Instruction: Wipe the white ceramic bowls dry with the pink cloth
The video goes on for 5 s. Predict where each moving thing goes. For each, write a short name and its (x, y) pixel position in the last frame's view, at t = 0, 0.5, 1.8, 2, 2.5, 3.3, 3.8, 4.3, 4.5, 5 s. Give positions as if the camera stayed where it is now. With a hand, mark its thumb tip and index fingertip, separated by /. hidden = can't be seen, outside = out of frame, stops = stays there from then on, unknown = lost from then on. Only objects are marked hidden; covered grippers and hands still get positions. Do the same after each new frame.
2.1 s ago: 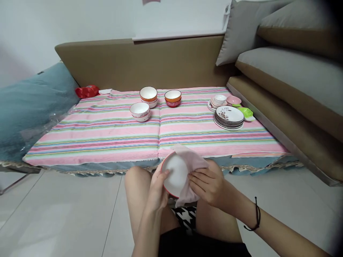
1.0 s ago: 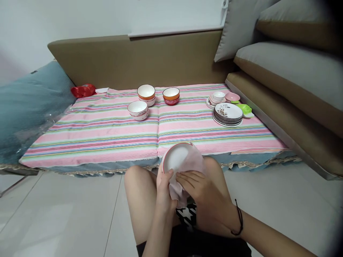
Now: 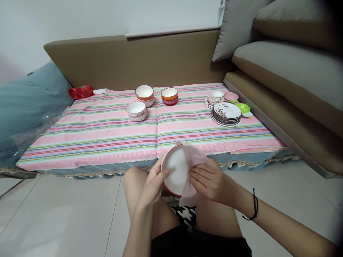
white ceramic bowl with red rim: (178, 170) (183, 156) (182, 161) (184, 161) (183, 164) (179, 169) (184, 161) (179, 165) (182, 166) (186, 164)
pink cloth: (193, 171) (192, 165) (189, 171) (191, 174) (192, 168) (193, 167) (194, 164) (190, 171) (190, 172) (201, 183)
left hand: (172, 168)/(172, 153) (178, 165)/(171, 150) (178, 170)/(169, 152) (180, 171)/(171, 153) (178, 170)/(174, 157) (164, 172)/(169, 158) (187, 178)/(177, 161) (179, 175)/(172, 163) (181, 174)/(175, 166) (171, 167)/(170, 160)
right hand: (195, 180)/(190, 178) (187, 183)/(175, 176) (194, 177)/(184, 166) (195, 175)/(186, 162) (183, 191)/(174, 185) (194, 182)/(188, 180) (185, 181)/(176, 173) (193, 174)/(185, 165) (189, 184)/(180, 180) (208, 177)/(203, 182)

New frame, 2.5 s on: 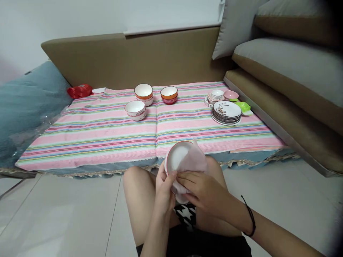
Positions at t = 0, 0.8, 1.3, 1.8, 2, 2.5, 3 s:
pink cloth: (192, 167) (193, 166) (194, 163) (189, 170) (190, 172) (201, 183) (196, 163)
left hand: (178, 170)/(173, 157) (163, 172)/(168, 157) (186, 178)/(176, 160) (178, 175)/(171, 162) (181, 174)/(175, 165) (171, 167)/(169, 159) (172, 166)/(173, 158)
right hand: (182, 190)/(174, 185) (194, 181)/(187, 179) (185, 180)/(175, 173) (193, 173)/(185, 165) (188, 183)/(180, 180) (207, 176)/(203, 182) (194, 180)/(193, 184)

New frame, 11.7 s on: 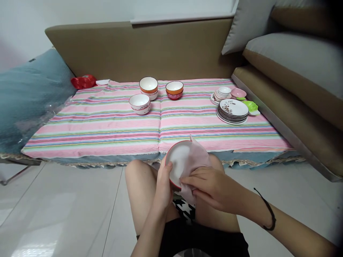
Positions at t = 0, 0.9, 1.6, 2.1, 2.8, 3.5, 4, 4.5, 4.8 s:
white ceramic bowl with red rim: (182, 164) (185, 162) (187, 161) (189, 162) (188, 165) (185, 172) (191, 172) stops
pink cloth: (195, 166) (195, 168) (199, 165) (201, 165) (197, 171) (195, 176) (194, 180) (191, 179) (191, 178)
left hand: (171, 160)/(175, 155) (175, 162)/(176, 157) (179, 164)/(178, 155) (184, 168)/(181, 158) (183, 175)/(180, 158) (170, 165)/(178, 161) (176, 167)/(182, 161) (176, 167)/(184, 165) (174, 169)/(182, 168)
right hand: (193, 190)/(182, 187) (187, 189)/(184, 187) (185, 186)/(187, 189) (182, 193)/(182, 184) (201, 185)/(197, 192) unknown

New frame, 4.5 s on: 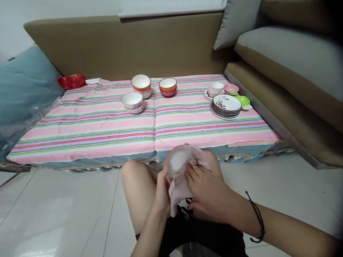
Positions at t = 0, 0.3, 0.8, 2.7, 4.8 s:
white ceramic bowl with red rim: (183, 167) (184, 169) (176, 168) (175, 168) hidden
left hand: (170, 166)/(179, 163) (169, 168)/(177, 166) (163, 167)/(167, 158) (161, 166)/(166, 157) unknown
right hand: (187, 208)/(182, 174) (184, 218)/(170, 181) (179, 214)/(174, 194) (185, 195)/(177, 184) (171, 189)/(166, 189)

